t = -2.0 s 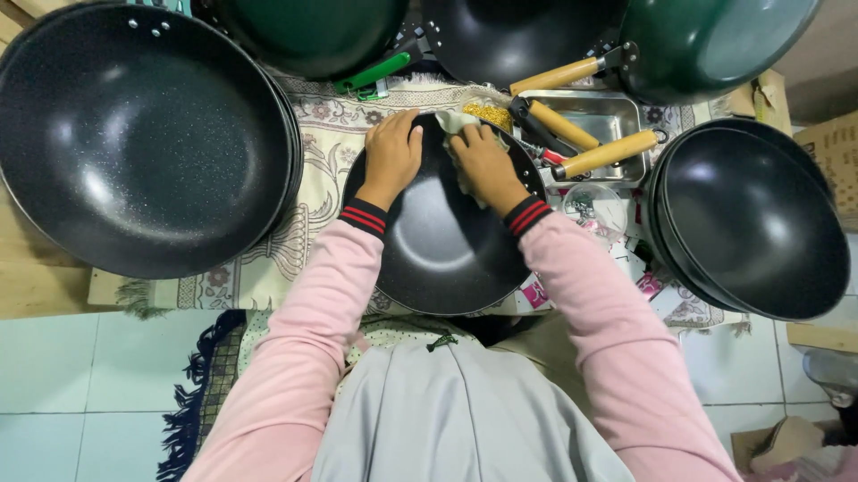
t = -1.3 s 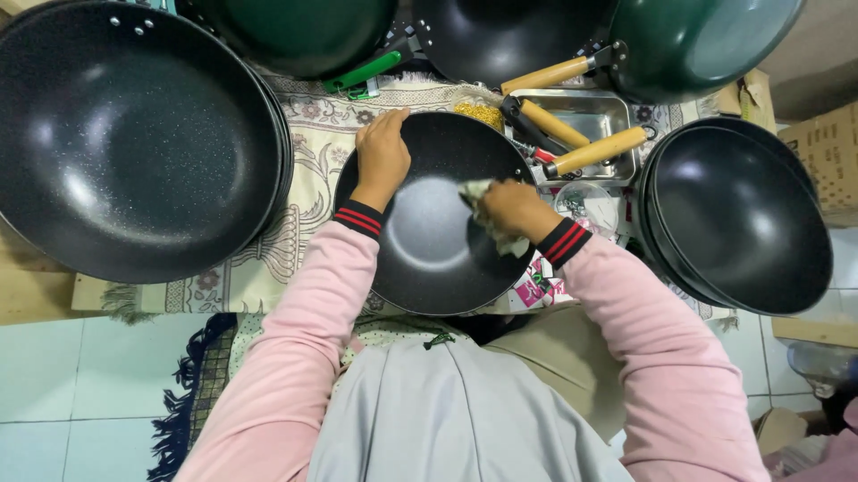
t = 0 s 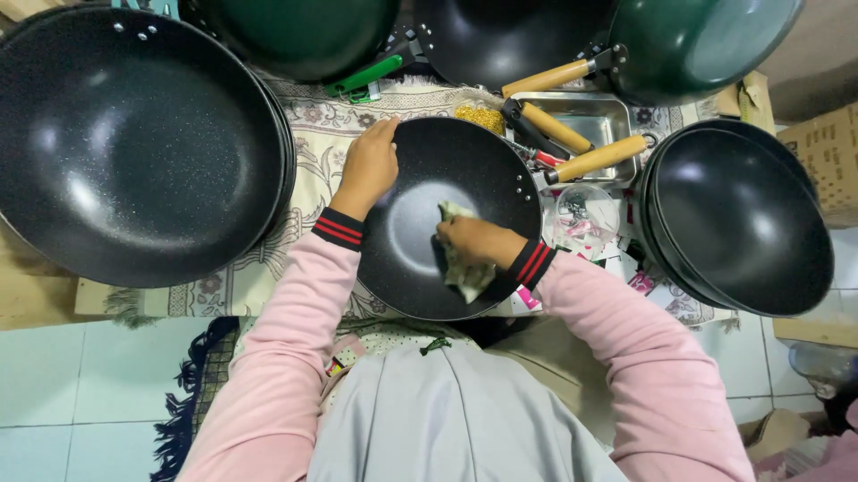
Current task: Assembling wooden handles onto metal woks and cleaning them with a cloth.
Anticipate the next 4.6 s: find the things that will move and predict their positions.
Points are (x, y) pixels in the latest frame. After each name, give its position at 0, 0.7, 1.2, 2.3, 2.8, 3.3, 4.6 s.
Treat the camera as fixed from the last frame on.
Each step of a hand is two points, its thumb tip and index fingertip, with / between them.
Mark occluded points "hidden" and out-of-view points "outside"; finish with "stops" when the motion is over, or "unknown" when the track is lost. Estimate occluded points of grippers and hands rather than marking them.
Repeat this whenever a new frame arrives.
small green wok with black interior and wooden handle: (442, 218) (432, 220) (435, 218) (438, 215) (439, 206) (483, 202) (444, 174)
crumpled pale green cloth: (464, 257) (418, 136) (479, 247) (580, 134) (605, 130) (515, 35) outside
left hand: (390, 144)/(397, 119) (386, 133)/(381, 116) (389, 143)/(388, 121) (370, 154)/(381, 119) (498, 201)/(485, 153) (499, 170)/(498, 138) (441, 137)/(466, 110)
right hand: (461, 252)/(447, 239) (407, 163)/(411, 129) (489, 269)/(480, 249) (590, 173)/(580, 136) (620, 156)/(614, 116) (544, 60)/(528, 60) outside

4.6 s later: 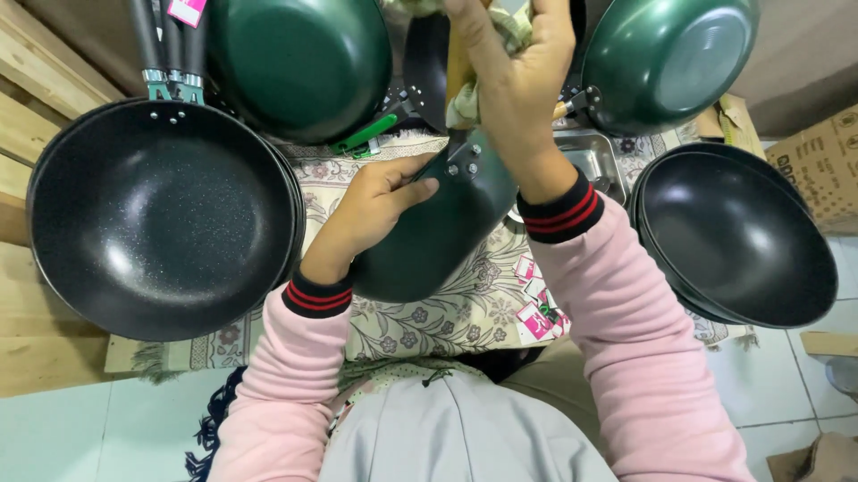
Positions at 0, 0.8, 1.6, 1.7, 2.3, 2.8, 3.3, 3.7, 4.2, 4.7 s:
small green wok with black interior and wooden handle: (432, 221) (438, 209) (432, 218) (432, 220) (439, 213) (426, 207) (418, 208) (410, 205) (400, 208) (403, 209)
crumpled pale green cloth: (483, 67) (509, 121) (480, 130) (479, 131) (516, 111) (495, 134) (473, 128) (415, 195) (450, 160) (467, 129)
left hand: (428, 188)/(448, 163) (440, 159)/(449, 116) (431, 171)/(420, 76) (430, 172)/(419, 77) (426, 178)/(429, 82) (412, 133)/(400, 80) (421, 123)/(401, 69) (406, 114)/(390, 65) (391, 128)/(382, 82) (400, 144)/(382, 93)
right hand: (457, 8)/outside (510, 107)/(508, 102) (475, 151)/(485, 136) (475, 149)/(483, 134) (509, 93)/(514, 93) (492, 129)/(491, 121) (483, 122)/(475, 103) (411, 240)/(406, 207) (455, 189)/(447, 155) (462, 135)/(460, 112)

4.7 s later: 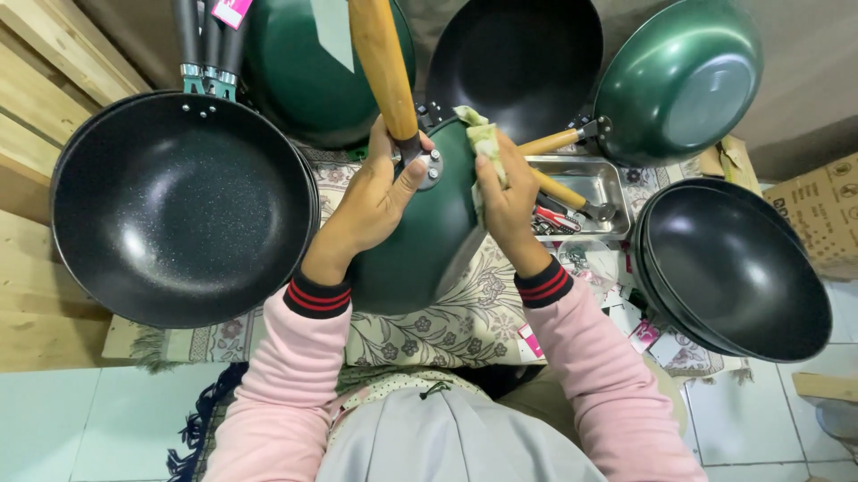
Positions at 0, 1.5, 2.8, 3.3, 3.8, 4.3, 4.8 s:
crumpled pale green cloth: (484, 150) (504, 160) (420, 201) (468, 183) (500, 154) (497, 146) (495, 176)
left hand: (422, 159)/(408, 110) (430, 156)/(418, 107) (403, 148)/(433, 118) (392, 137)/(400, 98) (431, 157)/(414, 105) (432, 159)/(417, 108) (427, 143)/(422, 111)
right hand: (479, 155)/(478, 133) (510, 159)/(497, 164) (412, 227)/(397, 201) (463, 219)/(462, 180) (502, 140)/(493, 151) (499, 134)/(492, 138) (488, 193)/(496, 164)

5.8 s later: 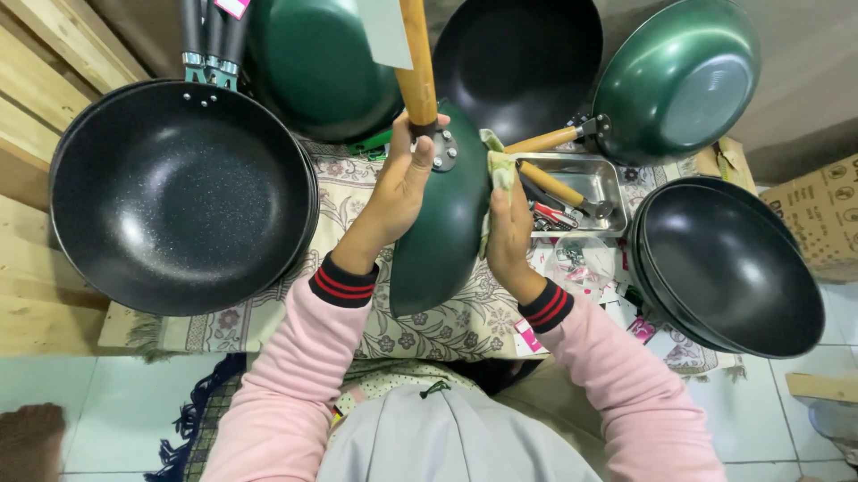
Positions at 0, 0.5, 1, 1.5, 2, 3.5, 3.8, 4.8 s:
small green wok with black interior and wooden handle: (440, 214) (438, 222) (427, 219) (429, 229) (442, 229) (424, 217) (430, 221) (434, 216)
crumpled pale green cloth: (497, 174) (443, 205) (474, 185) (491, 160) (514, 191) (443, 202) (426, 229) (495, 164)
left hand: (424, 136)/(436, 108) (420, 138)/(448, 122) (453, 153)/(438, 116) (456, 182)/(453, 148) (453, 192)/(458, 153) (407, 137)/(422, 126) (408, 143)/(435, 128) (434, 149)/(419, 99)
right hand: (493, 184)/(501, 152) (435, 234)/(427, 200) (473, 215)/(466, 182) (490, 177)/(482, 150) (510, 166)/(501, 167) (441, 246)/(437, 201) (426, 256)/(418, 229) (498, 173)/(497, 150)

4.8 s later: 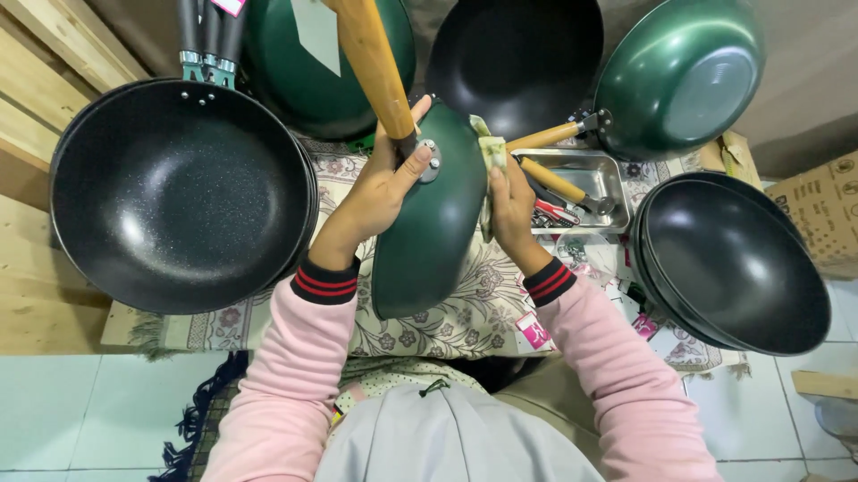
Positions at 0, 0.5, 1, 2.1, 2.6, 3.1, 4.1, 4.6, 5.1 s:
small green wok with black interior and wooden handle: (429, 214) (425, 234) (436, 230) (424, 207) (423, 211) (438, 223) (440, 228) (442, 212) (445, 206)
crumpled pale green cloth: (491, 161) (480, 153) (508, 194) (474, 227) (465, 177) (506, 186) (506, 218) (484, 181) (459, 228)
left hand: (427, 146)/(412, 96) (446, 155)/(447, 162) (453, 166)/(444, 182) (400, 115)/(393, 93) (413, 117)/(412, 94) (450, 158)/(455, 164) (450, 170)/(444, 186) (416, 122)/(416, 107) (411, 107)/(407, 105)
right hand: (493, 170)/(492, 146) (483, 172)/(473, 149) (499, 167)/(494, 173) (478, 207)/(465, 217) (463, 205)/(459, 165) (504, 158)/(499, 162) (499, 176)/(489, 179) (481, 188)/(471, 187) (457, 267)/(449, 233)

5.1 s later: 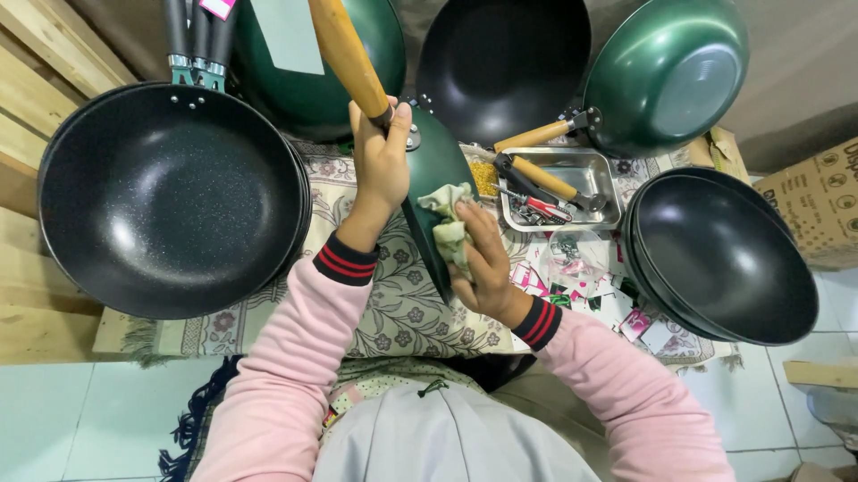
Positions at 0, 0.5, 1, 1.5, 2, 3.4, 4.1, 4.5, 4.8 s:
small green wok with black interior and wooden handle: (437, 204) (437, 195) (435, 198) (445, 212) (436, 230) (447, 209) (437, 189) (440, 183) (444, 178)
crumpled pale green cloth: (450, 225) (493, 216) (485, 192) (484, 158) (458, 135) (497, 192) (511, 264) stops
left hand: (401, 105)/(398, 103) (397, 111)/(388, 110) (396, 114)/(393, 119) (429, 154)/(435, 145) (446, 172)/(452, 126) (453, 139)/(437, 115) (449, 150)/(409, 138) (402, 147)/(405, 124) (342, 169)/(346, 145)
right hand: (449, 264)/(441, 230) (496, 222)/(479, 217) (484, 212)/(489, 184) (488, 172)/(486, 146) (459, 158)/(445, 130) (499, 210)/(499, 175) (515, 207)/(511, 209) (514, 221)/(512, 216) (514, 223)/(515, 211)

